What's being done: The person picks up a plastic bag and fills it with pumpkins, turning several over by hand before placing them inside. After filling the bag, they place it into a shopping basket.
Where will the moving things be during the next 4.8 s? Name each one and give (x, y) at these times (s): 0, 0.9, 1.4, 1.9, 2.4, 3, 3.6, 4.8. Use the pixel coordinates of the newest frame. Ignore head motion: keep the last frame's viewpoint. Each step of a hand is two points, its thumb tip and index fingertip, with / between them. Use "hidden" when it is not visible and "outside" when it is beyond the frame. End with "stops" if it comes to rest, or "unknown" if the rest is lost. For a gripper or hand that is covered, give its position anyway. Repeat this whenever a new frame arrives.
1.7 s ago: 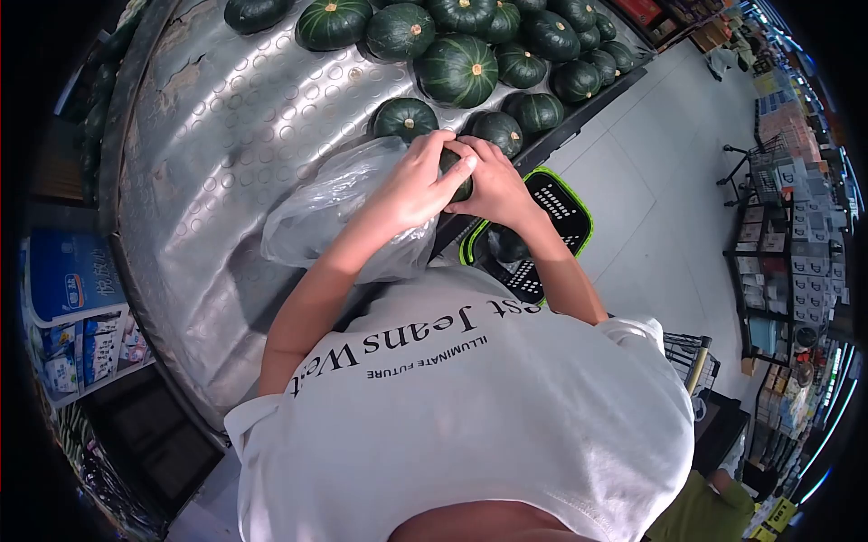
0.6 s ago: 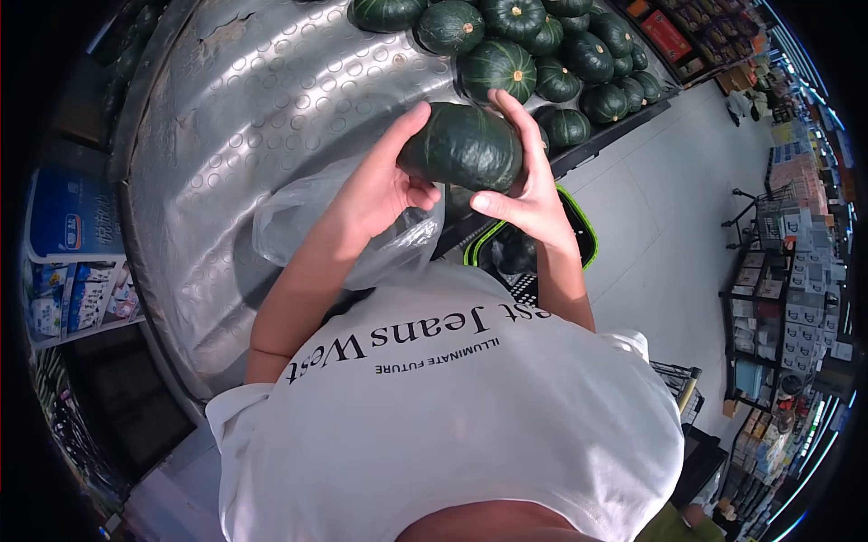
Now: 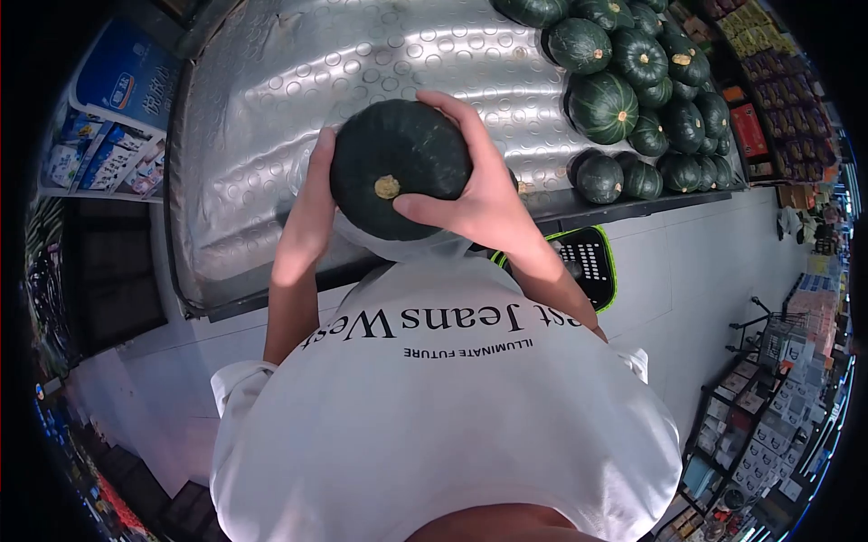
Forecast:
clear plastic bag: (393, 241) (421, 183) (445, 174) (449, 180) stops
dark green pumpkin: (400, 169) (411, 193) (436, 186) (436, 186) (436, 186) hidden hidden hidden
dark green pumpkin: (507, 177) (507, 177) (507, 177) (512, 171) (593, 166) (473, 151) (494, 158) hidden
left hand: (317, 128)/(380, 139) (434, 254)/(424, 248) (438, 172)/(424, 132) (545, 238)/(563, 200) (572, 219)/(564, 107) (443, 87)/(433, 141) (485, 132)/(464, 130) (609, 151)/(577, 141)
right hand: (399, 205)/(423, 96) (404, 223)/(389, 171) (547, 173)/(550, 153) (484, 201)/(490, 186) (617, 155)/(593, 127) (465, 158)/(481, 141) (485, 144)/(499, 122) (593, 181)/(632, 156)

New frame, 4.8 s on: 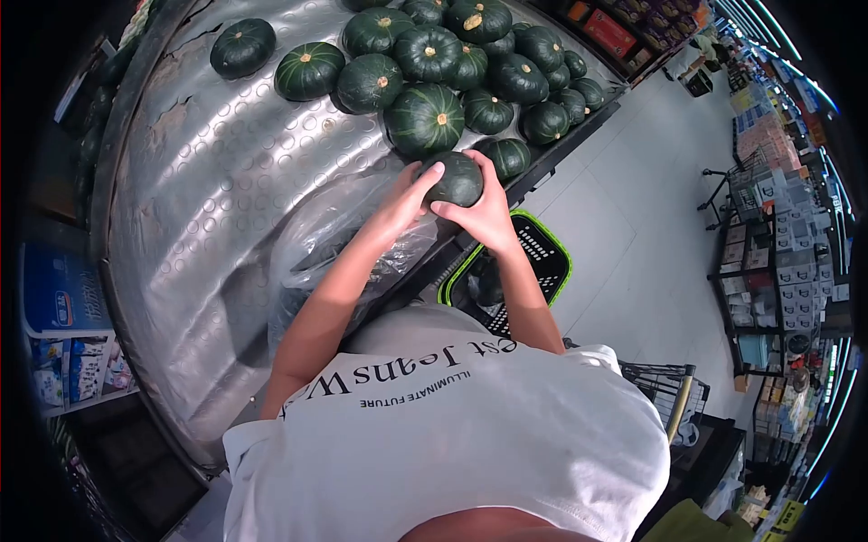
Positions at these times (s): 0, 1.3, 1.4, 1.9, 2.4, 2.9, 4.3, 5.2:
clear plastic bag: (339, 251) (312, 260) (328, 247) (344, 252) (361, 243) (361, 243) (328, 280) (347, 268)
dark green pumpkin: (452, 180) (333, 243) (330, 248) hidden hidden hidden hidden hidden
gray-green pumpkin: (369, 83) (369, 83) (369, 83) (369, 83) (362, 85) (349, 102) (378, 220) hidden
left hand: (437, 165)/(417, 169) (380, 287)/(371, 283) (377, 282)/(373, 277) (347, 190)/(345, 187) (353, 86)/(341, 97) (319, 87)/(348, 85) (381, 247)/(335, 253) (384, 179)/(367, 190)
right hand: (437, 203)/(465, 152) (344, 275)/(302, 198) (349, 283)/(294, 222) (375, 162)/(360, 130) (363, 114)/(351, 55) (344, 135)/(368, 53) (386, 219)/(348, 169) (345, 279)/(321, 243)

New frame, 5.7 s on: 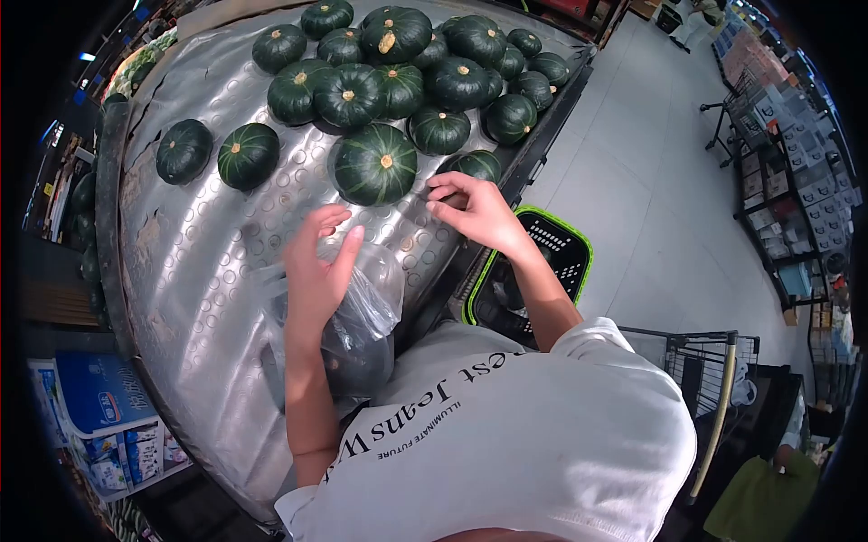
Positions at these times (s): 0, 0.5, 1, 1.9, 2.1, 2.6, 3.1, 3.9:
clear plastic bag: (346, 314) (346, 314) (346, 314) (346, 314) (346, 314) (346, 314) (340, 338) (327, 360)
dark green pumpkin with a tan scar: (457, 83) (457, 83) (452, 78) (384, 168) (359, 167) (322, 225) (318, 254) (308, 289)
left hand: (356, 225)/(344, 209) (428, 224)/(437, 208) (399, 202)/(383, 167) (318, 161)/(383, 170) (304, 171)/(330, 168) (276, 220)/(305, 243) (309, 316)/(304, 297) (253, 331)/(256, 326)
right hand: (432, 206)/(431, 185) (492, 169)/(495, 159) (427, 93)/(482, 52) (374, 185)/(404, 92) (379, 132)/(367, 113) (319, 265)/(308, 168) (334, 278)/(296, 196) (343, 323)/(264, 240)

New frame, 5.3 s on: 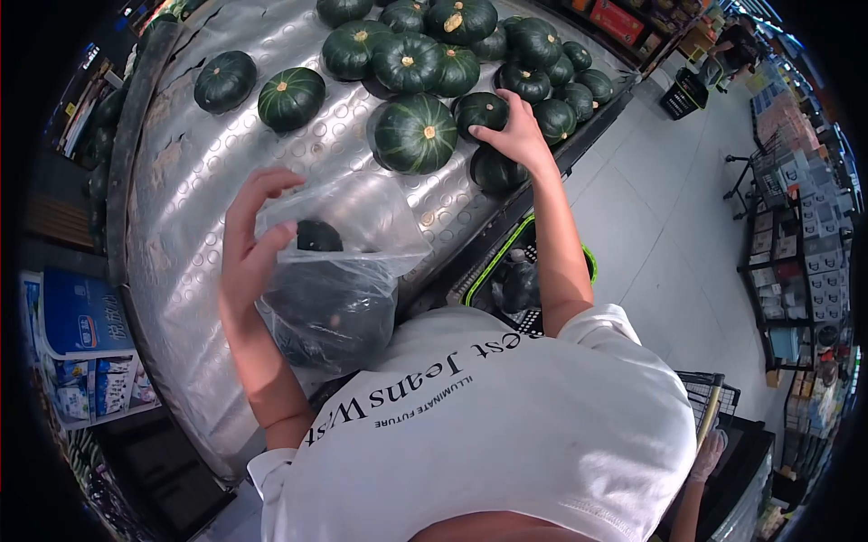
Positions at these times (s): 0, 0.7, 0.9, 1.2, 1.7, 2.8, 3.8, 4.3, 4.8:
clear plastic bag: (332, 298) (332, 298) (332, 298) (332, 298) (332, 298) (332, 298) (316, 308) (326, 308) (322, 290)
ribbed dark green pumpkin: (480, 115) (482, 120) (444, 143) (407, 129) (330, 178) (299, 215) (300, 272) (336, 307) (346, 301)
left hand: (287, 218)/(296, 186) (435, 130)/(430, 140) (422, 103)/(448, 130) (378, 104)/(404, 155) (272, 170)/(298, 242) (242, 185)/(299, 212) (265, 291)/(258, 275) (294, 296)/(285, 279) (261, 257)/(262, 257)
right hand: (475, 130)/(501, 95) (471, 136)/(497, 101) (471, 131)/(449, 124) (438, 112)/(433, 90) (354, 167)/(340, 126) (326, 262)/(283, 164) (299, 315)/(300, 257) (307, 326)/(290, 296) (328, 255)/(316, 252)

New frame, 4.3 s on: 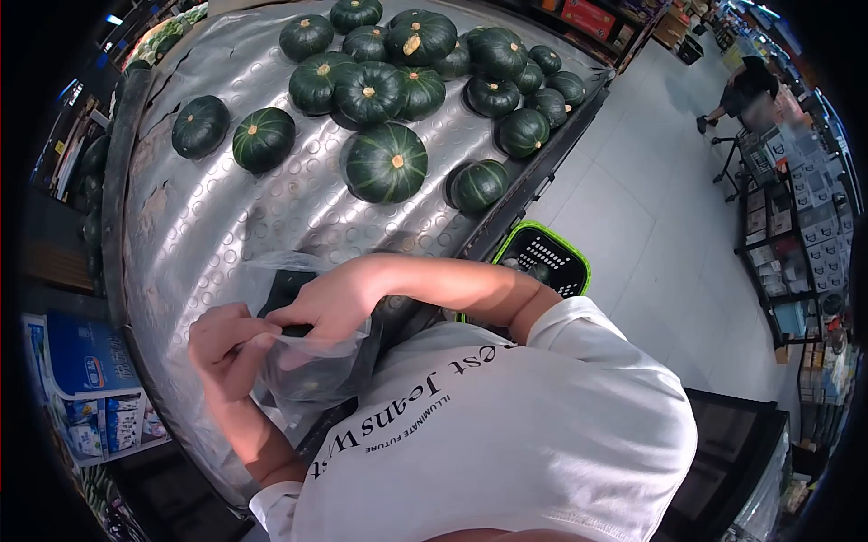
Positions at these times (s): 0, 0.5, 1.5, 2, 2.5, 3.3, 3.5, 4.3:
clear plastic bag: (312, 346) (311, 326) (324, 318) (327, 305) (323, 328) (323, 328) (323, 328) (315, 351)
dark green pumpkin with a tan scar: (289, 295) (289, 295) (316, 245) (383, 264) stops
round dark green pumpkin: (306, 38) (306, 38) (306, 38) (306, 38) (299, 37) (286, 166) (299, 193) (317, 280)
left hand: (275, 342)/(266, 327) (244, 305)/(245, 304) (264, 286)/(266, 288) (281, 222)/(281, 222) (264, 74)/(264, 75) (237, 146)/(296, 130) (253, 175)/(330, 184) (300, 335)/(304, 323)
right hand: (292, 366)/(277, 337) (306, 297)/(298, 292) (308, 225)/(309, 227) (299, 93)/(314, 42) (286, 65)/(304, 13) (297, 222)/(287, 78) (314, 246)/(309, 104) (314, 243)/(302, 252)

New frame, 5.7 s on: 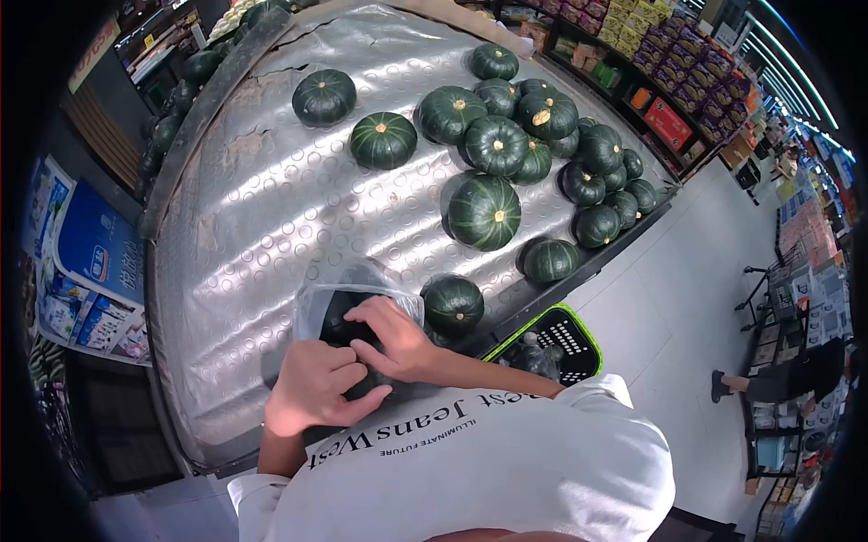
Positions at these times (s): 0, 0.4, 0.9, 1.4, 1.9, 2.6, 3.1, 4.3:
clear plastic bag: (355, 332) (354, 328) (364, 331) (363, 333) (371, 324) stops
left hand: (379, 386)/(354, 384) (370, 347)/(351, 357) (364, 346)/(348, 351) (354, 318)/(346, 318) (414, 277)/(406, 277) (442, 108)/(444, 105) (483, 113)/(471, 87) (473, 95)/(468, 77)
right hand: (357, 346)/(353, 316) (389, 389)/(392, 384) (417, 308)/(408, 319) (396, 285)/(400, 306) (448, 149)/(444, 157) (495, 117)/(488, 79) (488, 118)/(491, 83) (603, 162)/(610, 153)

